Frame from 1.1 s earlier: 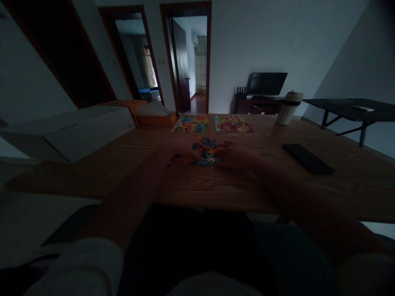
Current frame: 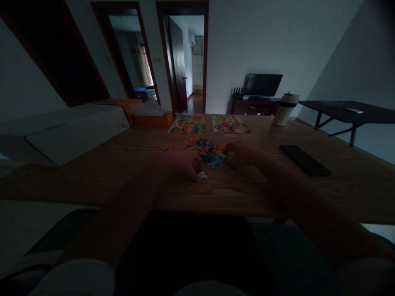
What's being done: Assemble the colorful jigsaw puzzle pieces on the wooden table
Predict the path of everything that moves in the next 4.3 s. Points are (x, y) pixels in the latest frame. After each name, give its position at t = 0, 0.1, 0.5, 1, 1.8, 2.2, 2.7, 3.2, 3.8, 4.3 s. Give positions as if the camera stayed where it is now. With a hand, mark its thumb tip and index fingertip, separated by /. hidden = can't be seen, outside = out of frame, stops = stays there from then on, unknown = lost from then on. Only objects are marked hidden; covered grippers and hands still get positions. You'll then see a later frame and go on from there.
white and teal jigsaw piece: (202, 176) (206, 179) stops
teal jigsaw piece with white patch: hidden hidden (227, 154) (217, 182) stops
left hand: (198, 182)/(199, 173) (201, 185)/(203, 176) (206, 184)/(214, 166) (202, 184)/(214, 159) (204, 181)/(211, 161) (204, 163)/(205, 158) (209, 165)/(209, 161) (211, 176)/(214, 163) (209, 163)/(209, 162) (205, 174)/(209, 160)
right hand: (226, 159)/(222, 154) (225, 158)/(224, 154) (228, 157)/(227, 158) (218, 176)/(213, 175) (215, 186)/(210, 181) (229, 155)/(227, 153) (223, 167)/(226, 168) (227, 165)/(224, 160) stops

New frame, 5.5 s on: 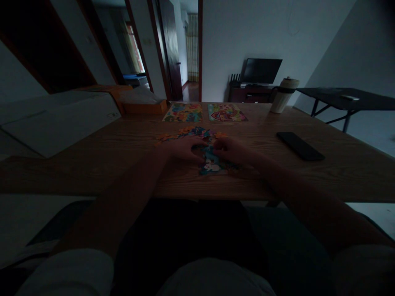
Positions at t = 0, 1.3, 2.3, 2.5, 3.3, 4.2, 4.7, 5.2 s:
teal jigsaw piece: (212, 157) (217, 158) (215, 158) (215, 158) (215, 158) (215, 158) (216, 156) (221, 156)
left hand: (203, 162)/(207, 148) (213, 159)/(212, 150) (211, 164)/(216, 155) (208, 153)/(211, 146) (203, 153)/(204, 144) (196, 156)/(197, 147) (188, 151)/(192, 140) unknown
right hand: (213, 152)/(215, 152) (216, 154)/(217, 155) (228, 146)/(229, 144) (234, 146)/(234, 141) (228, 157)/(223, 147) (230, 159)/(230, 153) (222, 167)/(218, 155) (225, 159)/(228, 155)

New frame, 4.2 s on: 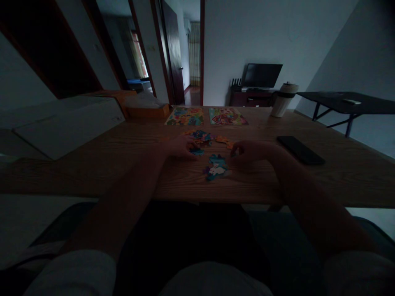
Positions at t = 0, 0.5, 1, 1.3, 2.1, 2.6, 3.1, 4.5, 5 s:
left hand: (197, 159)/(199, 150) (190, 154)/(194, 143) unknown
right hand: (231, 162)/(231, 157) (223, 170)/(219, 158) (226, 162)/(229, 158) (226, 153)/(231, 154) (226, 154)/(231, 154) stops

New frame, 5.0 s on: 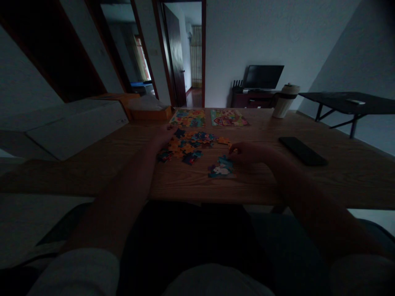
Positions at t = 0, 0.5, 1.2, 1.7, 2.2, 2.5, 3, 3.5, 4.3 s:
dark jigsaw piece with orange back: hidden hidden hidden hidden (222, 141) (222, 141) (221, 142) (226, 136) (220, 149)
left hand: (182, 126)/(180, 130) (182, 126)/(183, 129) (191, 156)/(190, 148) (192, 144)/(190, 140) (190, 135)/(188, 134) (188, 136)/(187, 136) (190, 138)/(189, 137) stops
right hand: (228, 157)/(230, 156) (227, 157)/(229, 156) (228, 158)/(229, 157) (221, 190)/(207, 165) (262, 278)/(239, 270) (224, 142)/(224, 133) (221, 146)/(224, 141) (232, 137)/(229, 140) (228, 140)/(232, 131)

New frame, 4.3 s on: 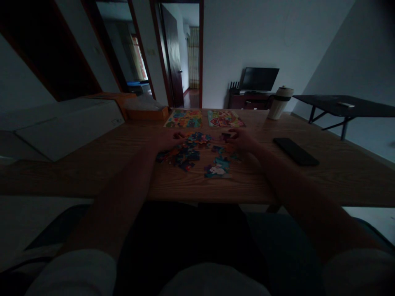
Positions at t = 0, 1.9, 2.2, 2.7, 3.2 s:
left hand: (185, 141)/(184, 139) (173, 141)/(181, 135) (179, 140)/(181, 137) (172, 136)/(174, 134) (165, 155)/(166, 143)
right hand: (225, 140)/(228, 131) (232, 141)/(229, 141) (234, 143)/(231, 141) (233, 143)/(230, 137) (232, 144)/(231, 133)

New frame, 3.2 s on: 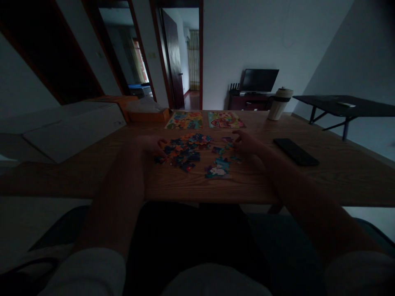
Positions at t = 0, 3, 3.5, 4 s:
left hand: (167, 156)/(167, 144) (192, 122)/(192, 117) unknown
right hand: (233, 145)/(232, 134) (231, 131)/(230, 127) (209, 142)/(208, 134) (214, 138)/(213, 141)

